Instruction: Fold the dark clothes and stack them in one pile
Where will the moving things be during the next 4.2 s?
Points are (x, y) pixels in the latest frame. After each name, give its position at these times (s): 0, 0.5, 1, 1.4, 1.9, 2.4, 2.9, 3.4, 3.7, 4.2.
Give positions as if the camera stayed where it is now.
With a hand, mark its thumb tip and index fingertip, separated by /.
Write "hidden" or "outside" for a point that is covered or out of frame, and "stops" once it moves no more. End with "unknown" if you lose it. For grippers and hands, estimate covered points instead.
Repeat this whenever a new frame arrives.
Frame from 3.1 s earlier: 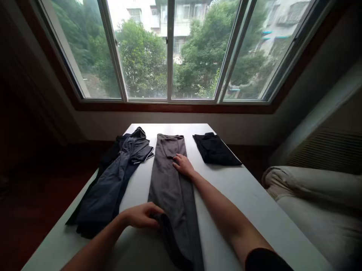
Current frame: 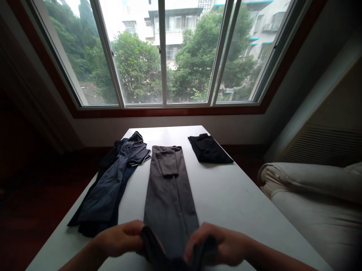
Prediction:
gray-brown shirt: (170, 197) (171, 188) (171, 172) (169, 174) (169, 174) (169, 174) (169, 174) (168, 172) (168, 170) (176, 145)
left hand: (144, 241)/(153, 250) (155, 161)/(159, 163) unknown
right hand: (202, 260)/(192, 263) (185, 165)/(181, 166) (178, 148)/(178, 148) (172, 157)/(171, 153) (171, 171)/(170, 162) (177, 190)/(176, 175) (182, 189)/(182, 182) (180, 188)/(178, 185) (182, 183)/(181, 183) (192, 126)/(193, 127)

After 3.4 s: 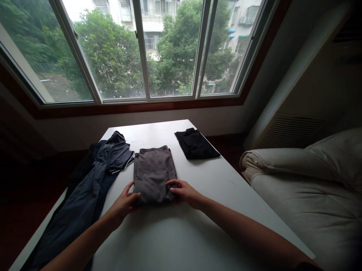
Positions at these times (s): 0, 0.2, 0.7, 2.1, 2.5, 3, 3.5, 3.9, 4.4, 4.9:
gray-brown shirt: (154, 175) (154, 173) (161, 145) (195, 141) (198, 141) stops
dark polo shirt with white trim: (89, 194) (89, 194) (89, 194) (89, 194) (89, 194) (96, 176) (139, 179) (172, 200) (171, 195) (182, 197)
left hand: (143, 193)/(136, 182) (144, 194)/(137, 180) (141, 126)/(139, 123) (191, 164)/(194, 161) (147, 165)/(150, 165) (107, 170)/(108, 168) (169, 188)/(174, 180) (152, 169)/(151, 161) (142, 151)/(141, 156) (179, 172)/(183, 172)
right hand: (170, 189)/(167, 185) (171, 184)/(170, 183) (177, 122)/(178, 123) (204, 141)/(205, 137) (192, 152)/(195, 145) (188, 154)/(190, 148) (186, 155)/(184, 154) (176, 167)/(177, 161) (179, 159)/(179, 157) (187, 150)/(182, 148)

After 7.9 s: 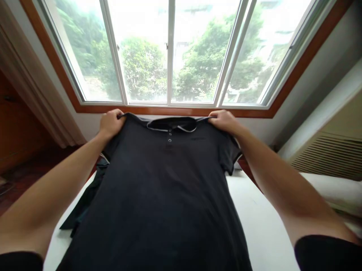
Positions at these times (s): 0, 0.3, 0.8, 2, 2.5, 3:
dark polo shirt with white trim: (164, 196) (163, 203) (167, 203) (167, 198) stops
left hand: (126, 115)/(123, 116) (142, 148)/(142, 145) (157, 151)/(157, 152) (158, 143)/(157, 143) (167, 152)/(167, 150) (167, 153)/(167, 148)
right hand: (207, 115)/(208, 119) (192, 146)/(192, 145) (180, 148)/(182, 147) (178, 145)/(179, 144) (174, 150)/(173, 149) (169, 156)/(171, 149)

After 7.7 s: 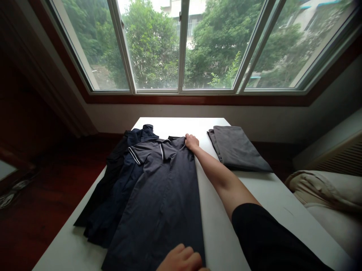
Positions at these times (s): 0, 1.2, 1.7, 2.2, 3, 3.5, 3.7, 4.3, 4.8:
dark polo shirt with white trim: (161, 196) (164, 201) (163, 200) (166, 200) (172, 202) (180, 197) (180, 195) (179, 193) (182, 190)
left hand: outside/(202, 268) (149, 166)/(150, 161) (133, 148)/(131, 148) (163, 163)/(165, 157) (136, 215)/(136, 220) (183, 252)/(184, 238) (182, 224)/(183, 218) (189, 208)/(192, 187) (201, 223)/(203, 200)
right hand: (187, 138)/(186, 137) (162, 158)/(162, 149) (165, 154)/(163, 150) (171, 144)/(170, 146) (181, 140)/(181, 139) (190, 142)/(190, 141) (188, 147)/(187, 143) (183, 151)/(182, 146) (190, 149)/(187, 146)

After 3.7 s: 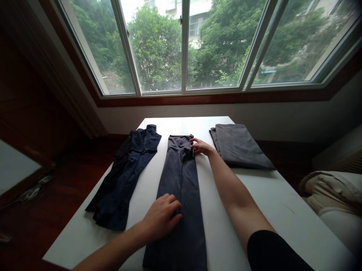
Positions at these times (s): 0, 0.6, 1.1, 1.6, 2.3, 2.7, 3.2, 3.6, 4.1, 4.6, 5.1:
dark polo shirt with white trim: (180, 190) (180, 189) (182, 187) (182, 186) (184, 186) (185, 185) (184, 184) (182, 184) (183, 188) (185, 189) (188, 189)
left hand: (181, 218)/(182, 213) (189, 204)/(193, 184) (200, 218)/(203, 197) (209, 232)/(210, 204) (216, 247)/(216, 214) (215, 249)/(217, 215) (215, 249)/(216, 215) (215, 248)/(215, 214) (213, 253)/(215, 218) (213, 262)/(224, 234) unknown
right hand: (190, 146)/(190, 143) (185, 150)/(185, 145) (193, 148)/(190, 146) (176, 149)/(177, 146) (170, 145)/(174, 144) (173, 138)/(176, 140) (174, 138)/(177, 140) (175, 143)/(175, 143) (173, 149)/(172, 143) (197, 142)/(199, 139) (197, 141)/(195, 139)

